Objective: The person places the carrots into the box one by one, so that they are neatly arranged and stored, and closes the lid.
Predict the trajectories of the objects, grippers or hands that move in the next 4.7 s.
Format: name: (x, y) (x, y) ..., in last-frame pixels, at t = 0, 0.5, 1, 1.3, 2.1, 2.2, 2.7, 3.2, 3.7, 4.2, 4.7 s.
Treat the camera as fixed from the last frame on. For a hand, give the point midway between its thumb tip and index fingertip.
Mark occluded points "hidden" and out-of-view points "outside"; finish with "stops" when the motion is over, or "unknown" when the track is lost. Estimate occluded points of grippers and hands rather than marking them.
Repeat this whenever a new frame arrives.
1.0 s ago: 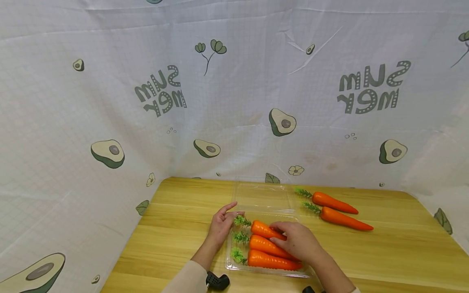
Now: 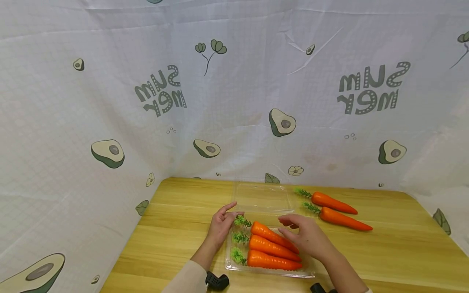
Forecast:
orange toy carrot: (341, 219) (341, 219) (341, 219) (337, 217) (338, 217) (338, 216) (338, 216) (336, 214) (332, 212) (327, 211) (322, 212)
right hand: (288, 228) (304, 219) (325, 215) (335, 217) (346, 221) (347, 221) (348, 222) (347, 218) (343, 218) (339, 217) (334, 218)

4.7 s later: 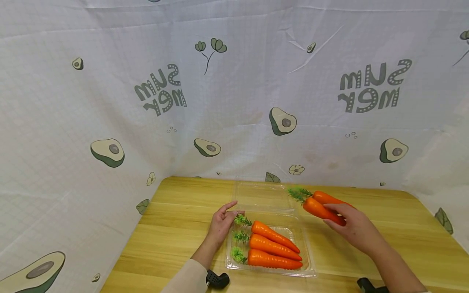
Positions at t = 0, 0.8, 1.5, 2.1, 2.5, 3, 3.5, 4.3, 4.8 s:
orange toy carrot: (322, 211) (312, 215) (295, 224) (281, 233) (275, 239) (272, 245) stops
right hand: (335, 217) (322, 221) (306, 229) (291, 238) (284, 244) (279, 250) (279, 252) (299, 232) (312, 219)

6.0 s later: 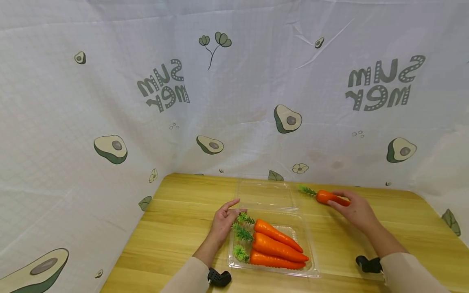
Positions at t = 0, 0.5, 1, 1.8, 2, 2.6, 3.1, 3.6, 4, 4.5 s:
orange toy carrot: (333, 199) (333, 199) (333, 199) (331, 199) (332, 198) (329, 195) (323, 197) (317, 200) (314, 202) (308, 207)
right hand: (339, 199) (344, 199) (345, 202) (344, 204) (345, 202) (342, 201) (335, 203) (329, 205) (325, 209) (321, 213)

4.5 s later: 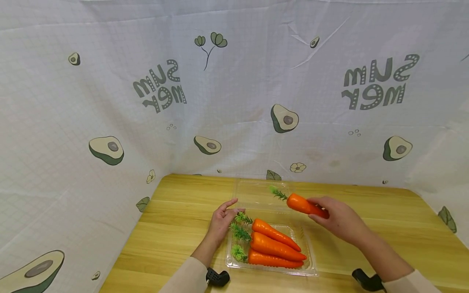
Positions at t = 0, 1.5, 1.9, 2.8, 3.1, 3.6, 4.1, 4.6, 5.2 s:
orange toy carrot: (306, 206) (289, 226) (278, 232) (270, 231) (269, 230) (275, 226) stops
right hand: (318, 212) (301, 232) (290, 236) (282, 236) (283, 236) (304, 212) (309, 212) stops

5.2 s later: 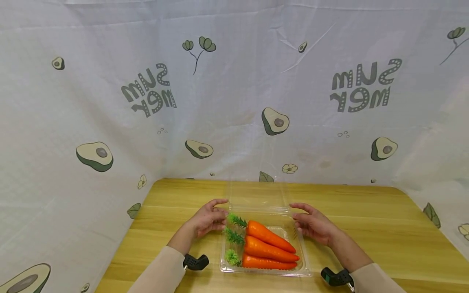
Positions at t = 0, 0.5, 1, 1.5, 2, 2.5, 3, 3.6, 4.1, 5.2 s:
clear plastic clamshell box: (262, 230) (262, 220) (262, 212) (262, 215) (263, 220) (263, 224) (262, 219) (263, 222) (262, 223) (261, 215)
left hand: (235, 209) (237, 203) (237, 198) (237, 200) (237, 201) (236, 200) (234, 194) (235, 200) (230, 212) (232, 220)
right hand: (300, 211) (301, 206) (300, 201) (300, 202) (299, 204) (300, 204) (299, 200) (306, 207) (309, 220) (308, 227)

